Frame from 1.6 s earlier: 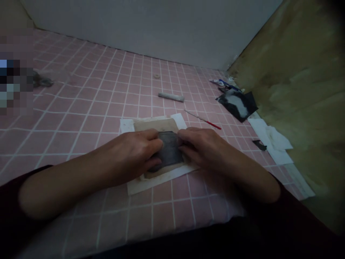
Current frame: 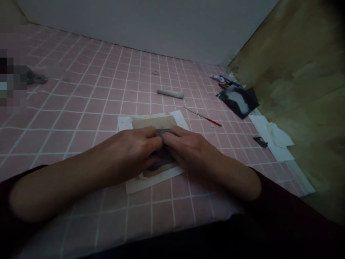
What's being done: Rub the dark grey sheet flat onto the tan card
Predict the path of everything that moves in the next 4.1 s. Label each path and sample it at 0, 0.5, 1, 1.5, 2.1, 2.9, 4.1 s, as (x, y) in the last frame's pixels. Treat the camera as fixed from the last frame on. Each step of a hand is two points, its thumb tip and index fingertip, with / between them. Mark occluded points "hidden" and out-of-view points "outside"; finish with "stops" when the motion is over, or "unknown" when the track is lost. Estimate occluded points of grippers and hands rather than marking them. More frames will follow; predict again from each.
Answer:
small ring: hidden hidden (177, 146) (181, 139) (179, 131) (182, 130) hidden
right hand: (174, 145)/(174, 151) (184, 147)/(183, 152) (182, 146)/(177, 146) (179, 141)/(173, 136) (179, 133)/(172, 128) (180, 133)/(174, 127) (174, 148)/(174, 147)

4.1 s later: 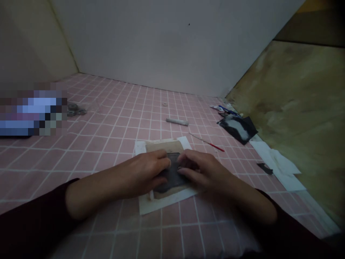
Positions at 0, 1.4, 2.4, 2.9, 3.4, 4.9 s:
left hand: (162, 179)/(164, 176) (164, 181)/(166, 172) stops
right hand: (181, 171)/(181, 170) (187, 172)/(187, 175) (181, 180)/(180, 186) (189, 180)/(186, 187) (187, 183)/(185, 189) (248, 118)/(250, 117)

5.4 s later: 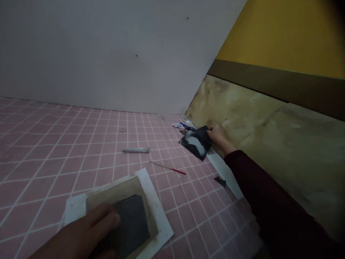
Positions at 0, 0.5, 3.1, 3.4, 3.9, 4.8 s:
dark square sandpaper sheet: (202, 136) (204, 121) (103, 234) (111, 221) (116, 210) (111, 228)
right hand: (206, 131)/(208, 129) (213, 117)/(216, 123) (158, 205)/(139, 203) (159, 200)/(137, 205) (153, 194)/(140, 179) (136, 206)/(131, 202)

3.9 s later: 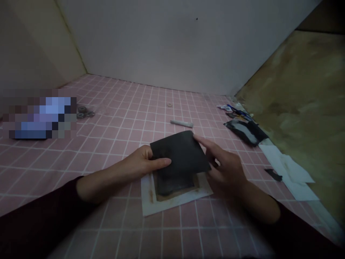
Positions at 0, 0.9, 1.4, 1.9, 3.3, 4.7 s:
dark square sandpaper sheet: (180, 153) (178, 161) (175, 163) (175, 163) (175, 161) (186, 171)
left hand: (174, 162)/(176, 164) (174, 167)/(178, 168) (176, 161)/(177, 164) (174, 170)/(178, 162) (174, 167)/(176, 158) (169, 150)/(168, 168)
right hand: (201, 156)/(192, 142) (189, 159)/(183, 156) (188, 163)/(180, 164) (187, 160)/(181, 162) (185, 167)/(178, 162) (206, 168)/(188, 167)

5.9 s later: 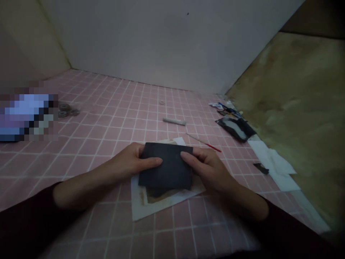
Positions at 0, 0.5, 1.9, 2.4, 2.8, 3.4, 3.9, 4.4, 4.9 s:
dark square sandpaper sheet: (167, 165) (182, 151) (237, 114) stops
small ring: hidden hidden hidden (184, 160) (185, 158) (186, 159) (173, 169) hidden hidden
left hand: (163, 163)/(163, 164) (161, 157)/(155, 171) (164, 172)/(160, 175) (157, 180)/(159, 182) (160, 179)/(169, 176) (160, 180)/(167, 178) (160, 180)/(162, 179) (158, 181)/(160, 177) (157, 180)/(159, 176)
right hand: (180, 155)/(178, 166) (199, 141)/(195, 147) (236, 121)/(234, 117) (178, 149)/(176, 165) (183, 148)/(180, 162) (185, 147)/(182, 160) (175, 171)/(176, 168) (174, 174)/(176, 177) (177, 176)/(179, 179)

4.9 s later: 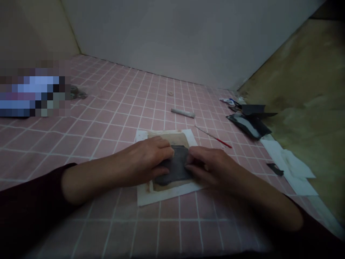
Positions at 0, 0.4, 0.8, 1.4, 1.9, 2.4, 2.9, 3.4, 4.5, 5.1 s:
right hand: (186, 166)/(189, 169) (189, 164)/(190, 168) (190, 159)/(191, 162) (186, 162)/(188, 166) (187, 159)/(187, 162) (187, 163)/(190, 165) (185, 161)/(185, 165) (188, 157)/(183, 161) (188, 160)/(187, 165) (188, 158)/(188, 161)

